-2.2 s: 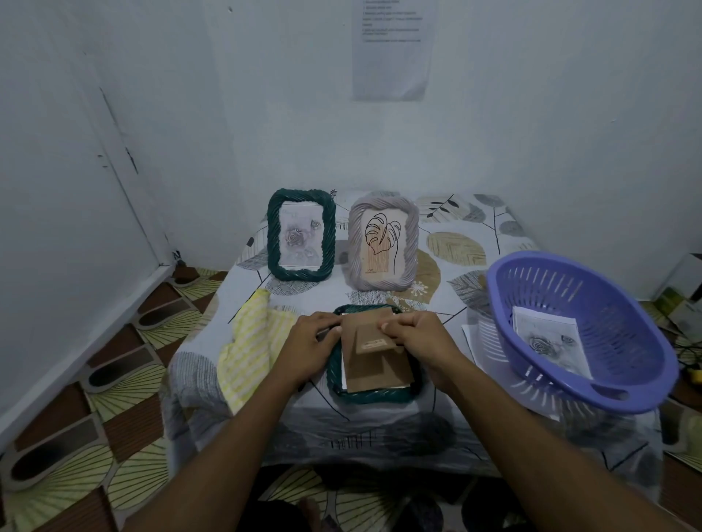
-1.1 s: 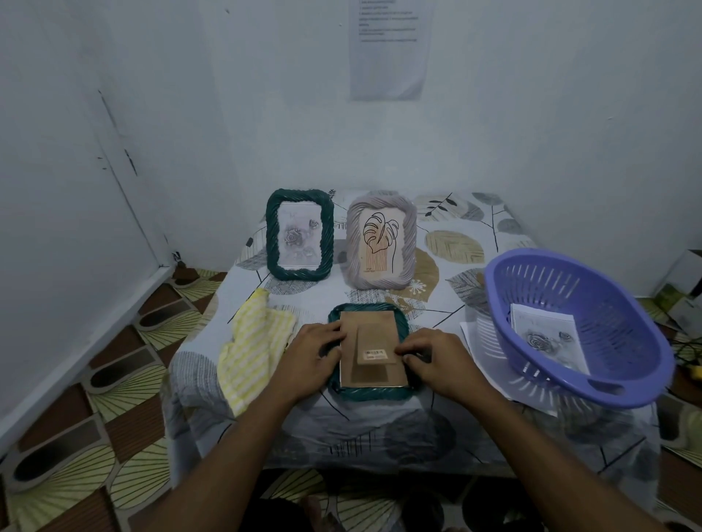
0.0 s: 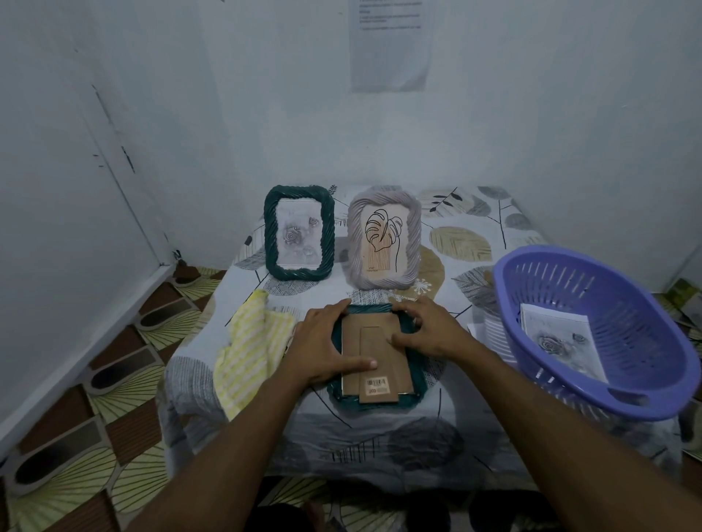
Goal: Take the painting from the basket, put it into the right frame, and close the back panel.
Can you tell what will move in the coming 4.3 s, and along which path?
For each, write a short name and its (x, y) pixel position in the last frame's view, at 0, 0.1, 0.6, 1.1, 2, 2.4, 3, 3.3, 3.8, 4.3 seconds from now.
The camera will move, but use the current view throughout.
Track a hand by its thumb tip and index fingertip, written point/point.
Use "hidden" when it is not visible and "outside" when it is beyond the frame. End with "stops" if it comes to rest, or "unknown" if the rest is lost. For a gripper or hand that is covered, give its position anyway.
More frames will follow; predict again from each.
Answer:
green woven picture frame with cat picture: (376, 355) (376, 356) (375, 356) (376, 359) (374, 355) (374, 355) (374, 357) (374, 357) (375, 355) (369, 325)
brown cardboard back panel: (375, 355) (375, 355) (375, 355) (376, 358) (373, 355) (373, 355) (374, 355) (374, 356) (375, 354) (360, 336)
left hand: (377, 362)/(349, 298) (376, 362)/(347, 298) (351, 379)/(344, 346) (349, 398)/(334, 394) (340, 401)/(341, 393) (342, 402)/(338, 399) (342, 400)/(341, 396) (343, 396)/(344, 375) (357, 339)/(355, 349) (397, 300)/(388, 298)
right hand: (388, 337)/(391, 303) (388, 336)/(390, 305) (406, 368)/(401, 344) (415, 400)/(419, 390) (418, 409)/(415, 387) (418, 408)/(416, 388) (418, 403)/(415, 387) (415, 393)/(412, 383) (420, 339)/(416, 328) (422, 304)/(397, 285)

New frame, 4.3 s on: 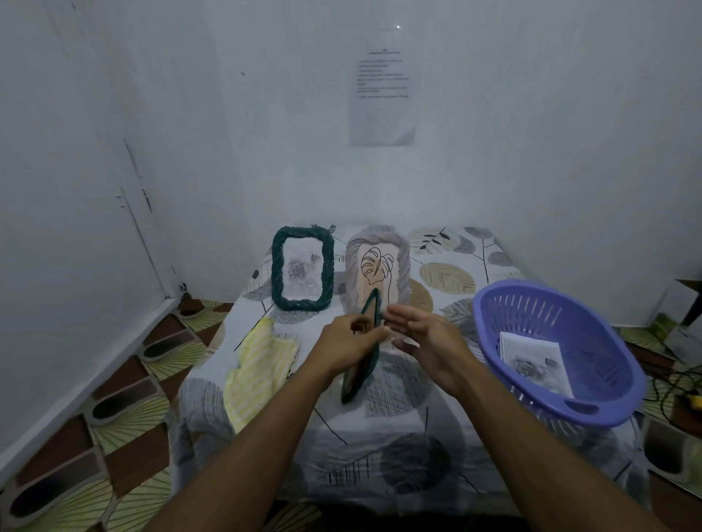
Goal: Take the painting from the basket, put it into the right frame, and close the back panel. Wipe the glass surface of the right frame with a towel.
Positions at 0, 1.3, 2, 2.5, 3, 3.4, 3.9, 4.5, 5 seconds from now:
green woven picture frame with cat picture: (363, 347) (370, 368) (401, 344) (407, 337) (391, 358) (393, 345) (397, 340) (384, 360) (381, 365)
yellow striped towel: (257, 372) (340, 364) (388, 358) (383, 347) (386, 325) (389, 371) (379, 377) (371, 352) (363, 348)
left hand: (386, 324)/(380, 324) (355, 337)/(359, 322) (376, 388)/(399, 359) (371, 374)/(389, 351) (378, 345)/(398, 332) (400, 399)/(414, 373) (380, 395)/(400, 368) (401, 382)/(393, 346) (390, 358)/(389, 318)
right hand: (408, 328)/(387, 312) (405, 342)/(394, 338) (436, 325)/(427, 312) (443, 313)/(430, 302) (424, 323)/(408, 311) (433, 322)/(417, 309) (437, 315)/(423, 312) (422, 330)/(407, 324) (417, 336)/(403, 329)

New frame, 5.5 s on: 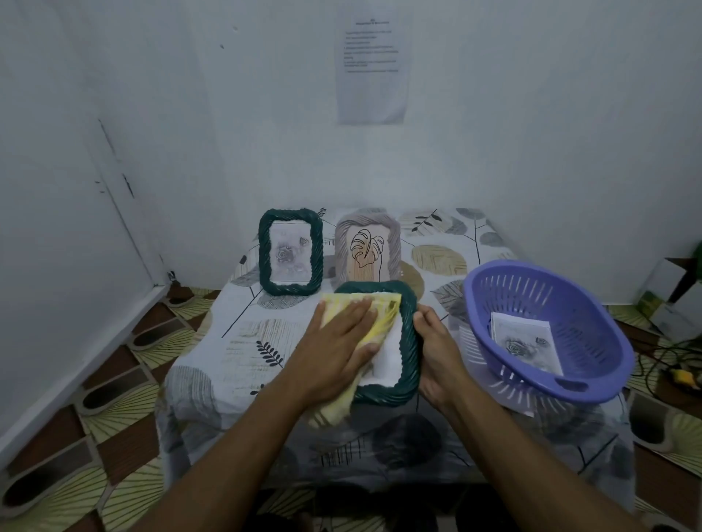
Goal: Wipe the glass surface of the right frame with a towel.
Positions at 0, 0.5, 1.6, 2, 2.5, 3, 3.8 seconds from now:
green woven picture frame with cat picture: (373, 343) (391, 326) (367, 334) (376, 306) (393, 291) (454, 207) (452, 242)
yellow striped towel: (351, 335) (360, 368) (267, 367) (251, 351) stops
left hand: (372, 342)/(375, 304) (377, 379)/(382, 350) (284, 327)/(278, 319) (340, 284)/(353, 299) (355, 273)/(368, 280) (415, 199)/(422, 209) (417, 229)/(423, 235)
right hand: (411, 313)/(400, 308) (428, 301)/(420, 298) (407, 307)/(396, 308) (417, 285)/(403, 283) (430, 271)/(417, 278) (485, 197)/(485, 203) (479, 232)/(466, 231)

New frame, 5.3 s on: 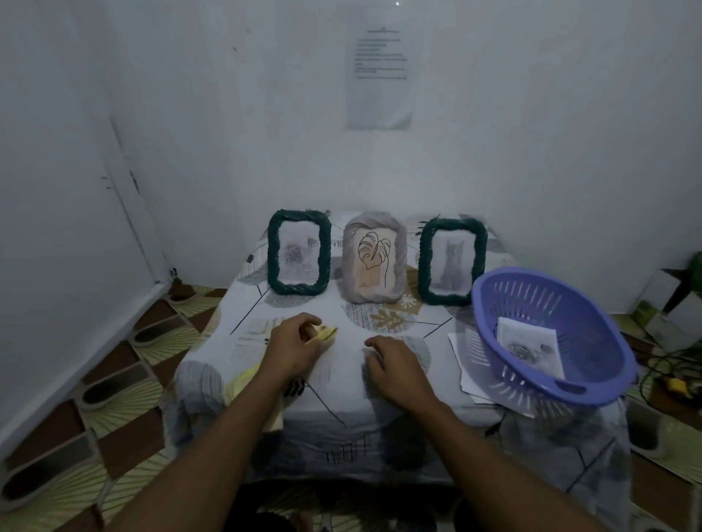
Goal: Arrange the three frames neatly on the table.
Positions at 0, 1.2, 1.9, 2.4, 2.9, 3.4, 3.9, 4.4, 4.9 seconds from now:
yellow striped towel: (269, 378) (306, 314) (350, 324) (355, 324) (360, 328) (362, 332) (349, 318) (342, 338) (341, 353)
left hand: (317, 341)/(321, 324) (293, 248)/(303, 247) (273, 259)/(275, 263) (349, 269)/(350, 262) (361, 282)/(346, 267) (359, 286)/(349, 272) (319, 265)/(320, 251) (306, 279)/(306, 270) (314, 325)/(318, 308)
right hand: (367, 351)/(364, 342) (345, 329)/(351, 298) (414, 288)/(415, 288) (382, 270)/(377, 270) (362, 275)/(370, 281) (365, 278)/(366, 276) (398, 272)/(397, 270) (378, 278)/(376, 271) (368, 318)/(365, 313)

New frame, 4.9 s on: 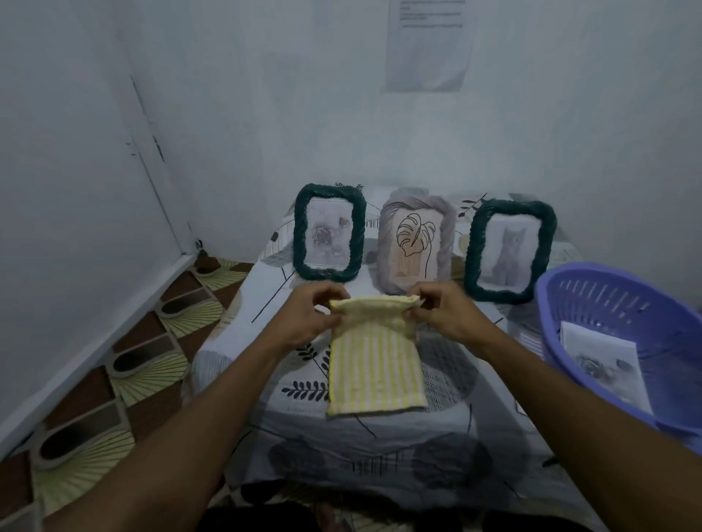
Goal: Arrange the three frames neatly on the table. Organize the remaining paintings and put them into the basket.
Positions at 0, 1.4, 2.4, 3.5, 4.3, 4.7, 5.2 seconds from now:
yellow striped towel: (375, 356) (378, 379) (275, 328) stops
purple plastic basket: (631, 349) (631, 349) (631, 349) (619, 341) (641, 347) (642, 342) (690, 364)
stack of paper paintings with white backs: (534, 386) (534, 386) (534, 386) (534, 386) (537, 374) (487, 343) (564, 395)
left hand: (344, 321)/(349, 302) (365, 363)/(359, 337) (264, 306)/(252, 290) (489, 381)/(476, 385) (524, 373)/(513, 343) (472, 356)/(479, 340) (568, 401)/(554, 371)
right hand: (407, 316)/(405, 311) (403, 364)/(404, 330) (291, 305)/(307, 292) (581, 381)/(592, 388) (629, 386)/(635, 396) (637, 370)/(642, 386) (696, 402)/(696, 413)

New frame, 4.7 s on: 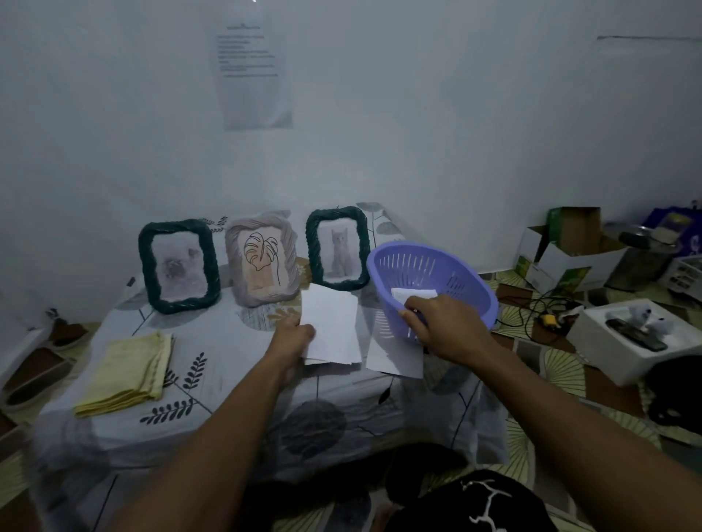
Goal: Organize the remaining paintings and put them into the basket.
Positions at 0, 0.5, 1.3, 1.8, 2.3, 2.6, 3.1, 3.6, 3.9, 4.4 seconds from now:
purple plastic basket: (432, 293) (454, 299) (407, 295) stops
stack of paper paintings with white backs: (330, 325) (394, 348) (315, 323) (291, 308) (269, 312) (274, 315) (279, 316) (262, 317) (270, 308) (289, 290)
left hand: (312, 337)/(319, 323) (389, 350)/(378, 331) (306, 318)/(296, 304) (278, 305)/(272, 289) (240, 304)/(244, 291) (250, 319)/(253, 311) (248, 320)/(237, 313) (248, 305)/(257, 301) (248, 298)/(260, 296) (266, 287)/(265, 278)
right hand: (402, 310)/(413, 320) (434, 319)/(442, 327) (370, 317)/(382, 322) (313, 299)/(323, 276) (281, 302)/(276, 281) (291, 308)/(279, 297) (296, 311)/(283, 303) (287, 323)/(263, 306) (285, 303)/(277, 290) (306, 281)/(302, 273)

